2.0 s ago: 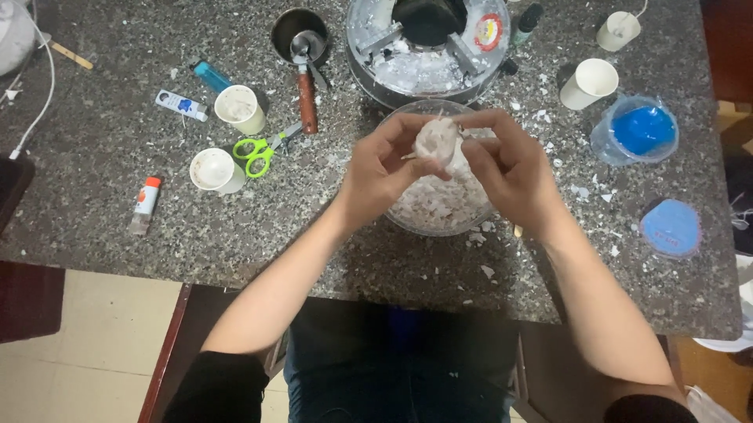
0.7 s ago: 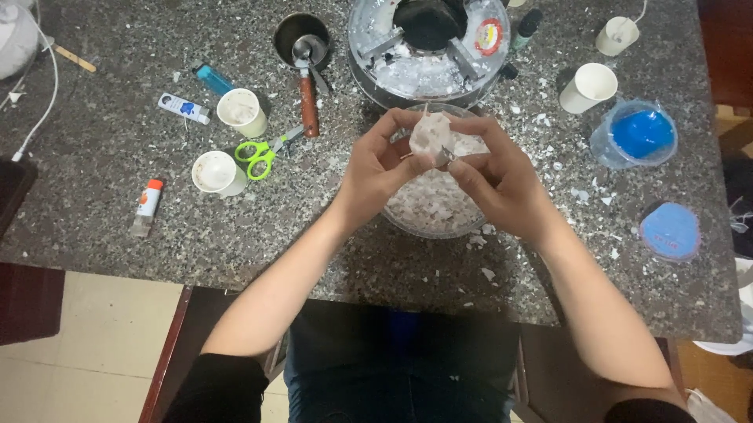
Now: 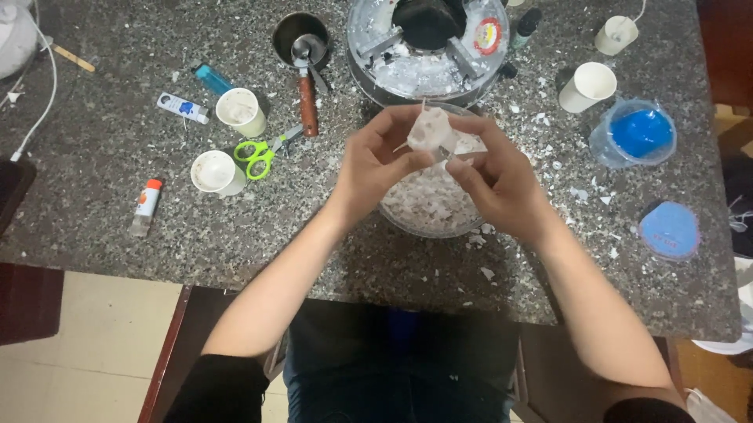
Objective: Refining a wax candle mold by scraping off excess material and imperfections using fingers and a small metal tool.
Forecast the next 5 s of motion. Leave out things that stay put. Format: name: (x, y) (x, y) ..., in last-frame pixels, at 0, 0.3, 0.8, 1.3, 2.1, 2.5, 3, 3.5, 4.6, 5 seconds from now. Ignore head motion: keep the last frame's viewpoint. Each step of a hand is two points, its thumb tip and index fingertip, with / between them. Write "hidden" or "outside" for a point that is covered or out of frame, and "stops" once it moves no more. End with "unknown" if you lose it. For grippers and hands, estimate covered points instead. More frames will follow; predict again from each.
left hand: (437, 160)/(429, 116) (442, 162)/(432, 120) (431, 150)/(419, 100) (434, 155)/(424, 111) (434, 155)/(427, 117) (438, 158)/(427, 118) (447, 160)/(422, 122) (441, 150)/(421, 111) (436, 164)/(432, 122) (440, 166)/(434, 124)

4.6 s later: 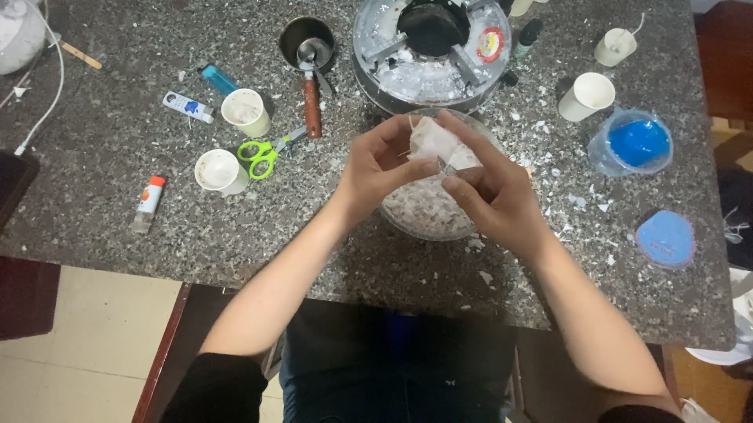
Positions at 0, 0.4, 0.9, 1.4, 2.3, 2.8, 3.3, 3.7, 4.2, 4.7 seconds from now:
small metal blade: (446, 168) (448, 166) (453, 160) (445, 169) (447, 166) (459, 156) (447, 168) (452, 161) (447, 168) (456, 151)
left hand: (439, 167)/(436, 126) (443, 169)/(438, 129) (446, 171)/(441, 130) (441, 167)/(436, 126) (444, 166)/(440, 128) (447, 173)/(441, 131) (442, 168)/(423, 94) (441, 170)/(427, 100) (438, 164)/(417, 91) (443, 167)/(424, 95)
right hand: (450, 178)/(447, 117) (453, 176)/(444, 123) (457, 174)/(445, 127) (447, 186)/(444, 122) (449, 181)/(440, 122) (461, 170)/(446, 131) (450, 185)/(445, 125) (458, 177)/(453, 141) (449, 185)/(442, 127) (462, 167)/(451, 136)

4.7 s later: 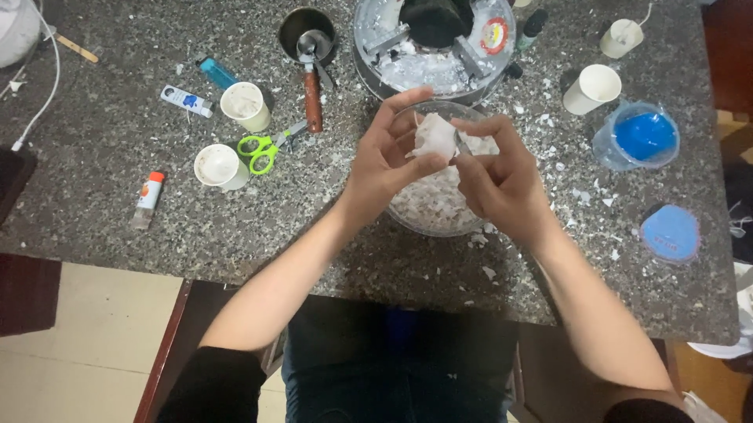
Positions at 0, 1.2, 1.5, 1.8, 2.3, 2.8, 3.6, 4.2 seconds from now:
small metal blade: (460, 145) (453, 167) (452, 164) (453, 161) (455, 152) (454, 152) (454, 151) (464, 145)
left hand: (447, 161)/(428, 87) (441, 160)/(425, 85) (443, 159)/(432, 93) (450, 160)/(436, 92) (438, 150)/(430, 92) (432, 141)/(423, 85) (444, 157)/(421, 80) (453, 168)/(436, 92)
right hand: (466, 161)/(455, 129) (456, 181)/(443, 127) (457, 178)/(447, 129) (456, 177)/(447, 126) (456, 166)/(453, 122) (471, 151)/(463, 113) (458, 160)/(456, 129) (463, 155)/(463, 138)

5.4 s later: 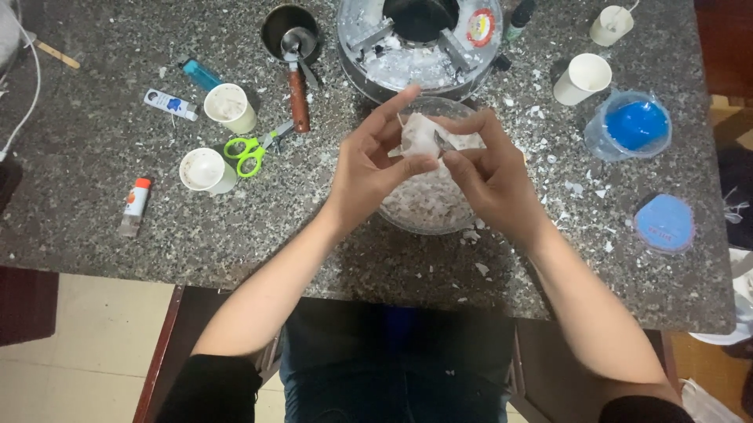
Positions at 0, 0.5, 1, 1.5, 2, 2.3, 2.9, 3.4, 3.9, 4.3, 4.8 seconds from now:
small metal blade: (442, 143) (436, 153) (450, 137) (435, 158) (433, 155) (438, 148) (432, 157) (436, 154) (434, 156) (433, 157) (442, 139)
left hand: (439, 164)/(415, 87) (434, 157)/(408, 80) (438, 166)/(418, 88) (434, 161)/(408, 84) (435, 159)/(408, 78) (437, 163)/(417, 85) (437, 160)/(415, 82) (439, 162)/(419, 89) (433, 148)/(425, 104) (394, 126)/(428, 102) (419, 146)/(431, 99)
right hand: (443, 152)/(436, 125) (443, 162)/(435, 117) (447, 149)/(435, 123) (444, 167)/(436, 120) (443, 168)/(436, 129) (446, 158)/(439, 128) (439, 170)/(435, 127) (437, 164)/(435, 130) (456, 145)/(441, 112) (439, 165)/(432, 127) (447, 152)/(435, 132)

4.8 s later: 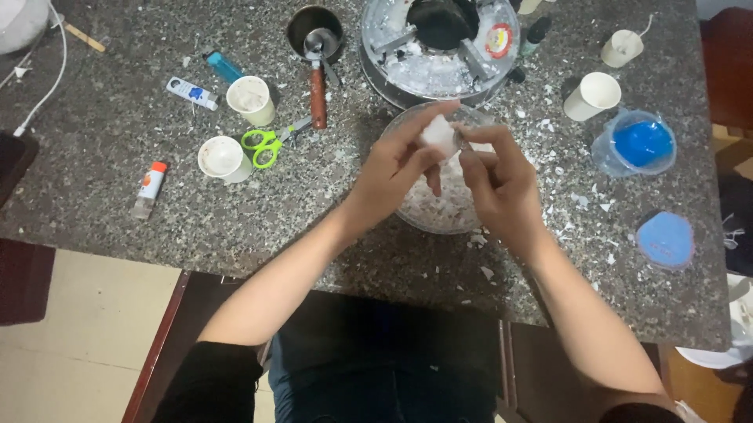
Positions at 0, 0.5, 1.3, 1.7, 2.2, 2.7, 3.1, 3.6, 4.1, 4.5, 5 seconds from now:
small metal blade: (461, 141) (458, 147) (451, 153) (451, 156) (453, 149) (462, 145) (455, 147) (472, 141) (453, 153) stops
left hand: (440, 145)/(454, 102) (442, 152)/(447, 112) (443, 147)/(440, 88) (446, 152)/(443, 100) (456, 152)/(440, 101) (439, 138)/(436, 92) (438, 139)/(441, 90) (455, 163)/(447, 90) (449, 159)/(438, 87) (462, 168)/(453, 109) (458, 165)/(449, 109)
right hand: (465, 153)/(455, 134) (465, 158)/(453, 115) (462, 163)/(460, 112) (460, 169)/(462, 123) (461, 163)/(453, 121) (467, 158)/(455, 118) (464, 160)/(455, 114) (476, 152)/(471, 132) (460, 164)/(453, 116) (468, 162)/(459, 126) (464, 164)/(460, 133)

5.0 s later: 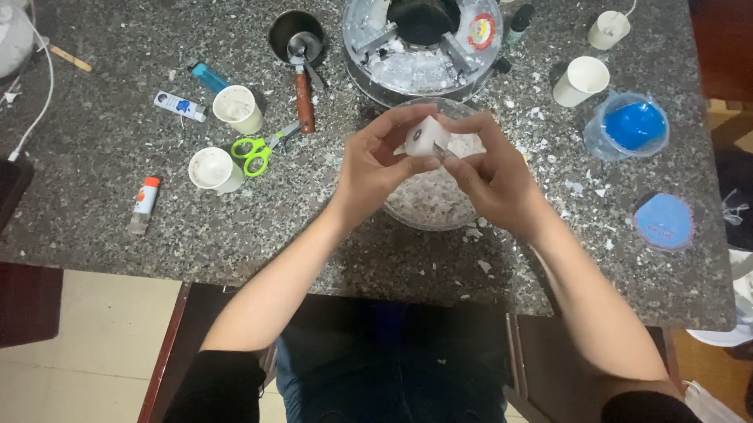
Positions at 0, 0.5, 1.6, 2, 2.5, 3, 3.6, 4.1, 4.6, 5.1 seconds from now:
small metal blade: (444, 150) (440, 145) (443, 148) (457, 137) (445, 143) (440, 154) (437, 152) (443, 146) (441, 151) (436, 157)
right hand: (451, 160)/(445, 129) (449, 157)/(438, 125) (448, 157)/(442, 122) (461, 145)/(450, 125) (452, 154)/(442, 133) (449, 164)/(441, 129) (445, 166)/(439, 127) (451, 156)/(443, 132) (450, 163)/(438, 122) (447, 171)/(440, 126)

